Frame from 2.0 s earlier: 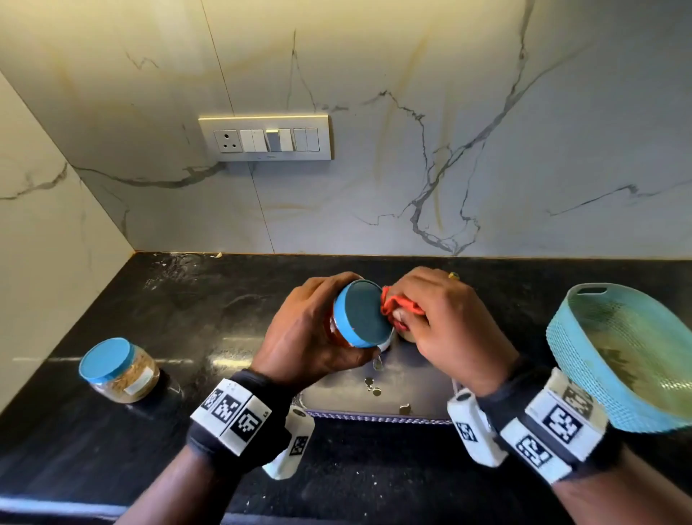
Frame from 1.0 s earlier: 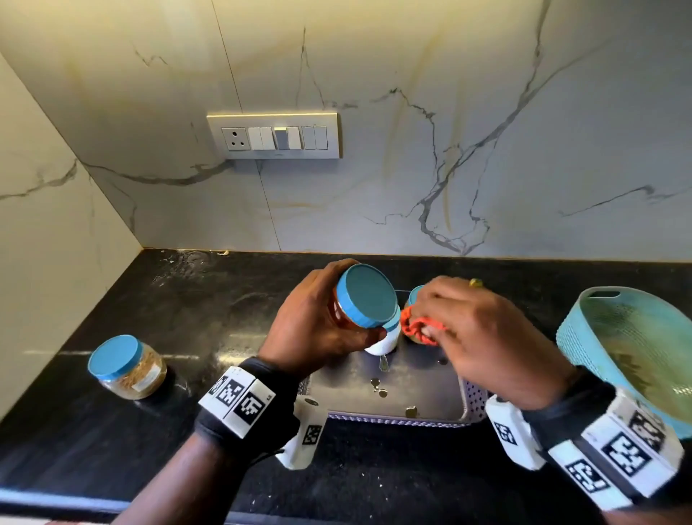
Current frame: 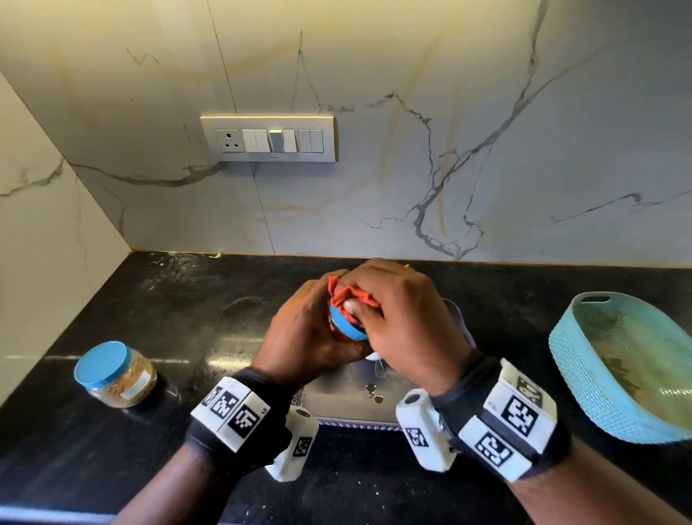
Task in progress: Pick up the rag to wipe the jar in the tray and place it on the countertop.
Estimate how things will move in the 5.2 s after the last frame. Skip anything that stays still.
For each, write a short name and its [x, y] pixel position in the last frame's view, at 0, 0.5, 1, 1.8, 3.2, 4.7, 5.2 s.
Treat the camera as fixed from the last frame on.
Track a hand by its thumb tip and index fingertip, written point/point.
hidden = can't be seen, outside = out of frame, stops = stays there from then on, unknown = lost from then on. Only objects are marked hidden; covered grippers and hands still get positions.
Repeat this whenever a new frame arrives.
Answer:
blue-lidded chilli powder jar: [343, 316] [328, 308] [329, 312] [329, 319] [343, 338] [339, 306] [328, 302]
orange-red rag: [350, 299] [344, 307] [346, 302] [363, 328] [361, 292] [374, 272] [361, 267]
left hand: [376, 347]/[361, 288] [364, 345]/[343, 280] [366, 346]/[344, 275] [367, 355]/[336, 287] [343, 295]/[344, 284] [337, 273]/[336, 269] [318, 269]/[330, 265]
right hand: [353, 306]/[341, 296] [349, 315]/[337, 307] [347, 306]/[335, 296] [365, 334]/[352, 326] [359, 292]/[350, 279] [370, 273]/[363, 262] [358, 267]/[350, 259]

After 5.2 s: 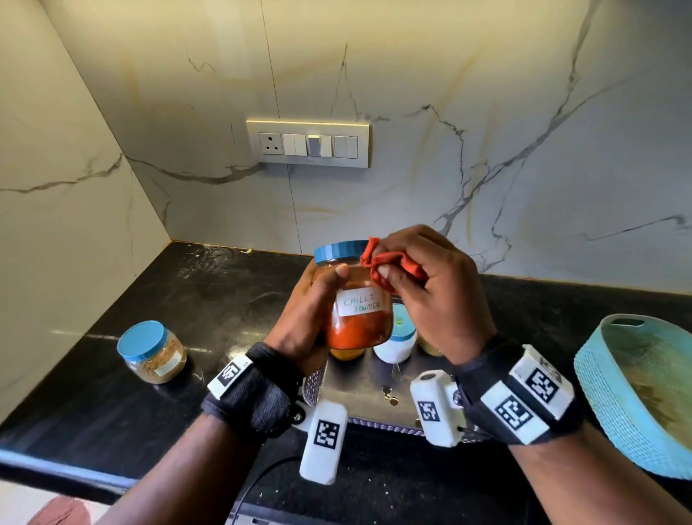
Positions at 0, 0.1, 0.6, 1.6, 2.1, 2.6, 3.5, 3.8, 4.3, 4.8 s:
blue-lidded chilli powder jar: [355, 298] [339, 287] [307, 280] [283, 288] [270, 297] [260, 308] [326, 312] [356, 296] [366, 283] [376, 295]
orange-red rag: [389, 265] [369, 289] [353, 277] [291, 329] [293, 344] [295, 339] [336, 319] [375, 289] [389, 286] [394, 243]
left hand: [349, 265]/[357, 264] [339, 256]/[357, 256] [299, 252]/[338, 252] [273, 264]/[299, 264] [253, 268]/[296, 265] [240, 280]/[289, 273] [323, 284]/[350, 291] [351, 263]/[362, 272] [363, 254]/[371, 262] [379, 274]/[379, 266]
right hand: [387, 265]/[380, 257] [374, 289]/[365, 283] [349, 280]/[343, 275] [298, 328]/[289, 317] [297, 344]/[292, 335] [295, 337]/[287, 332] [340, 321]/[330, 309] [379, 291]/[368, 284] [397, 289]/[385, 281] [405, 247]/[392, 237]

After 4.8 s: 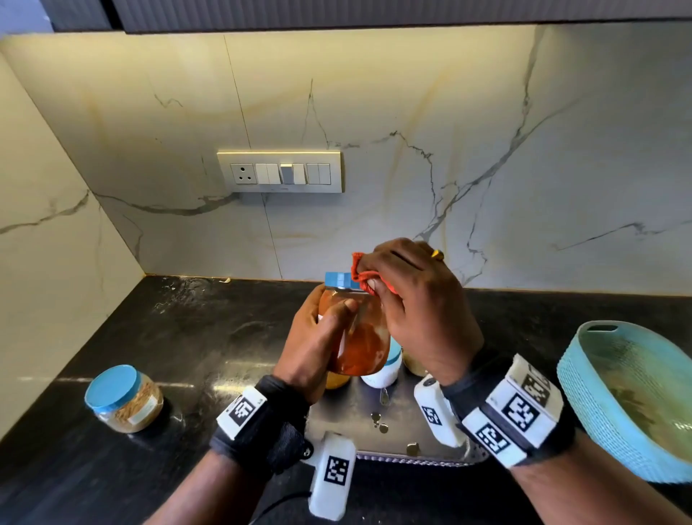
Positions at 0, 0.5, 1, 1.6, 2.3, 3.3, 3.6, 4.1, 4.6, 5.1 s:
blue-lidded chilli powder jar: [355, 326] [357, 319] [334, 292] [338, 304] [361, 335] [337, 312] [321, 298] [330, 295] [325, 303] [323, 298]
orange-red rag: [368, 275] [388, 332] [375, 346] [390, 323] [372, 293] [367, 332] [362, 315] [342, 333] [349, 358] [375, 332]
left hand: [355, 306]/[356, 295] [350, 286]/[360, 289] [315, 273]/[352, 270] [317, 282]/[355, 278] [367, 327]/[358, 296] [333, 285]/[357, 280] [308, 278]/[349, 273] [335, 269]/[351, 269] [321, 275]/[344, 268] [317, 276]/[349, 262]
right hand: [379, 278]/[365, 268] [394, 333]/[383, 329] [382, 340]/[371, 338] [382, 332]/[381, 305] [385, 288]/[366, 279] [380, 330]/[363, 323] [369, 313]/[354, 304] [362, 322]/[342, 321] [367, 342]/[347, 343] [379, 327]/[365, 321]

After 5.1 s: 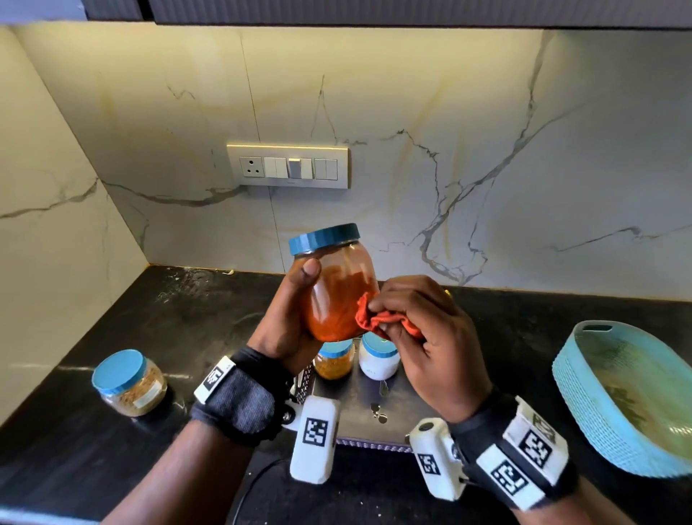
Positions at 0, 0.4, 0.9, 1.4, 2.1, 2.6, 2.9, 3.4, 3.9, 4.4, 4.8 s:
blue-lidded chilli powder jar: [334, 284] [350, 298] [351, 302] [352, 308] [338, 333] [318, 335] [272, 338] [199, 338] [181, 335] [185, 341] [185, 341]
orange-red rag: [383, 317] [373, 295] [381, 275] [390, 271] [362, 299] [346, 315] [308, 381] [307, 383] [317, 377] [332, 367] [420, 354]
left hand: [330, 261]/[359, 251] [354, 273]/[349, 272] [351, 269]/[355, 278] [341, 278]/[367, 273] [338, 289]/[351, 296] [317, 296]/[324, 295] [268, 312]/[273, 295] [211, 340]/[214, 298] [170, 348]/[191, 305] [178, 351]/[208, 304] [311, 355]/[301, 304]
right hand: [386, 313]/[373, 306] [380, 293]/[364, 285] [383, 277]/[371, 267] [388, 272]/[380, 259] [363, 297]/[351, 289] [348, 314]/[336, 304] [312, 377]/[301, 368] [306, 388]/[295, 376] [316, 387]/[303, 371] [329, 373]/[320, 359] [413, 353]/[411, 340]

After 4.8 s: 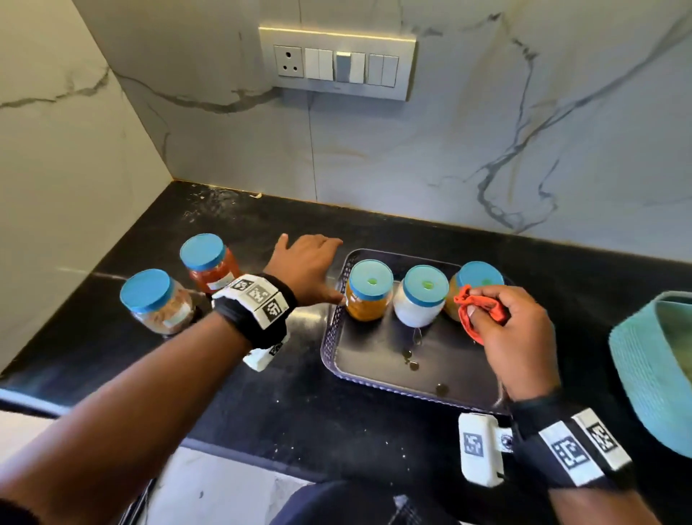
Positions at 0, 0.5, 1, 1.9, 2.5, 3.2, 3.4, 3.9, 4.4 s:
orange-red rag: [477, 311] [529, 344] [508, 331] [417, 306] [416, 316] [451, 307] [416, 317] [421, 334] [445, 290]
blue-lidded turmeric jar: [369, 290] [376, 292] [363, 266] [407, 339] [411, 333] [416, 329] [402, 312] [404, 309] [415, 318]
left hand: [347, 296]/[338, 239] [379, 309]/[359, 264] [376, 287]/[326, 226] [424, 366]/[414, 292] [431, 362]/[424, 283] [427, 370]/[420, 291] [420, 354]/[412, 273] [420, 352]/[408, 268] [428, 360]/[415, 276]
right hand: [467, 309]/[468, 294] [531, 333]/[531, 320] [515, 323]/[515, 305] [419, 318]/[406, 295] [426, 327]/[412, 310] [449, 321]/[443, 304] [422, 327]/[412, 310] [437, 339]/[418, 326] [453, 297]/[431, 286]

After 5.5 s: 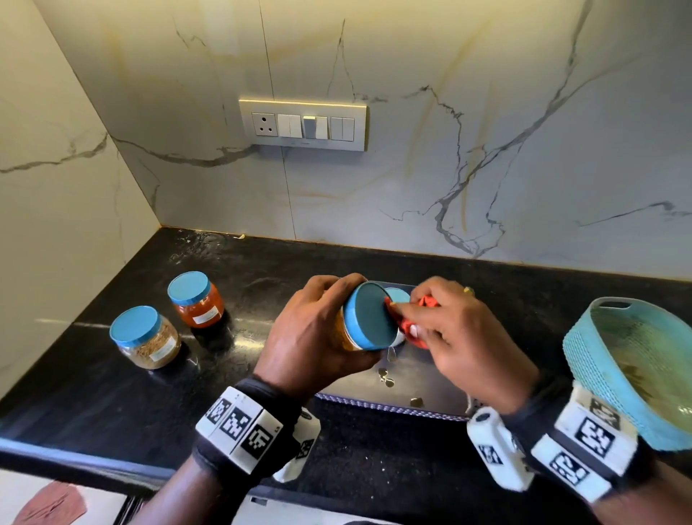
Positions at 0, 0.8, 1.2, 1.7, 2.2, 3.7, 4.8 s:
orange-red rag: [412, 319] [412, 306] [392, 319] [404, 314] [409, 321] [421, 285] [410, 306]
blue-lidded turmeric jar: [363, 318] [369, 321] [366, 313] [364, 299] [368, 296] [340, 276] [362, 303]
left hand: [383, 356]/[366, 285] [389, 359]/[375, 285] [385, 351]/[374, 284] [383, 335]/[366, 266] [389, 332]/[371, 266] [326, 265]/[346, 248] [361, 291]/[385, 277]
right hand: [417, 326]/[388, 307] [414, 314]/[379, 288] [389, 338]/[353, 299] [401, 330]/[368, 291] [412, 326]/[387, 306] [443, 276]/[432, 261] [405, 284]/[403, 272]

